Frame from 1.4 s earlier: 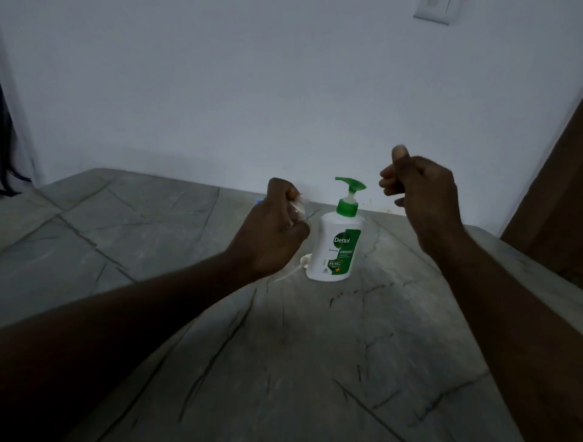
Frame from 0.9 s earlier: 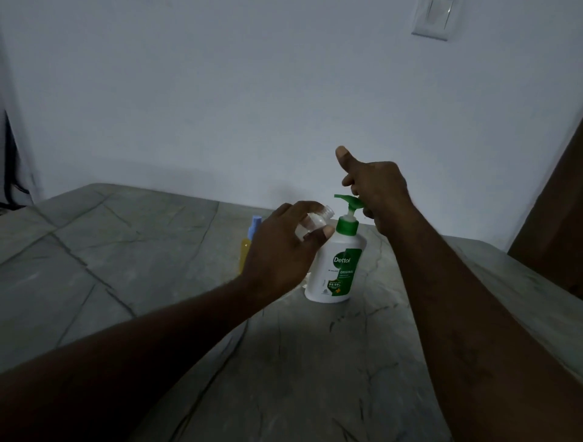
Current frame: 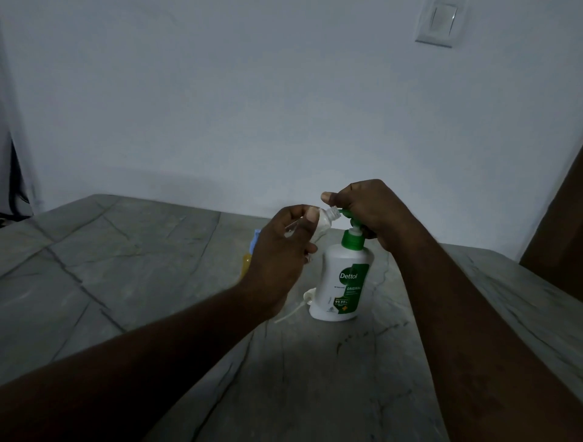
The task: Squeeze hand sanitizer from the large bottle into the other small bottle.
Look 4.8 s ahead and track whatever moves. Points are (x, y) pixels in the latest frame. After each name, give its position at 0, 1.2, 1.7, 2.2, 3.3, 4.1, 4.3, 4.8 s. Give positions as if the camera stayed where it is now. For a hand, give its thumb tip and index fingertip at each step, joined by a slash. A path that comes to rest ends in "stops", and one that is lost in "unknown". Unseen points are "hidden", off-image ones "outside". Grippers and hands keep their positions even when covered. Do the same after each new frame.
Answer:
left hand: (313, 210)/(317, 211) (303, 216)/(308, 232) (294, 217)/(312, 239) (287, 204)/(313, 222) (310, 251)/(301, 226) (306, 245)/(296, 216) stops
right hand: (322, 191)/(337, 207) (329, 174)/(340, 197) (322, 198)/(336, 209) (326, 195)/(339, 212) (323, 196)/(330, 215) (321, 198)/(326, 216) (314, 207)/(322, 220) (314, 197)/(320, 214)

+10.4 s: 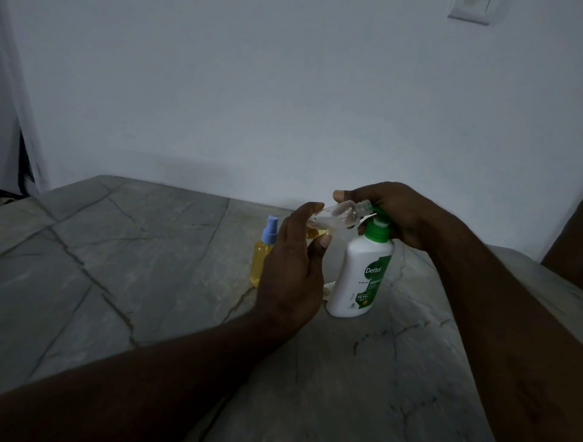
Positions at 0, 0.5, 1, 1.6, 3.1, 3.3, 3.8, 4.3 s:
right hand: (339, 198)/(334, 210) (340, 196)/(334, 205) (340, 201)/(336, 211) (337, 199)/(337, 211) (336, 184)/(336, 208) (334, 200)/(331, 211) (340, 199)/(332, 205) (333, 194)/(335, 210)

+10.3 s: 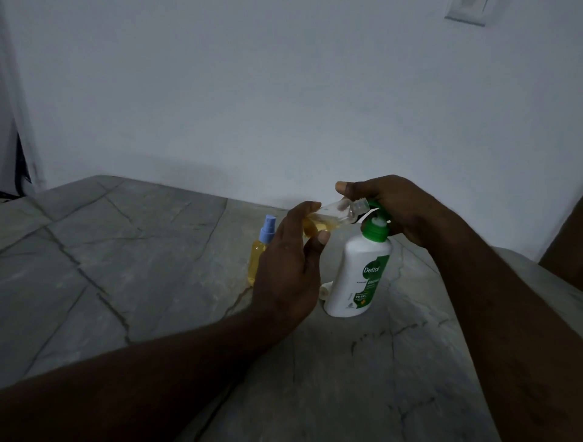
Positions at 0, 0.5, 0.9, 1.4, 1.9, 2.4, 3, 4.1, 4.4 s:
right hand: (336, 186)/(339, 205) (335, 191)/(338, 205) (337, 195)/(337, 206) (336, 192)/(337, 207) (337, 189)/(339, 206) (339, 180)/(341, 203) (339, 183)/(343, 198) (338, 187)/(342, 201) (341, 197)/(335, 206)

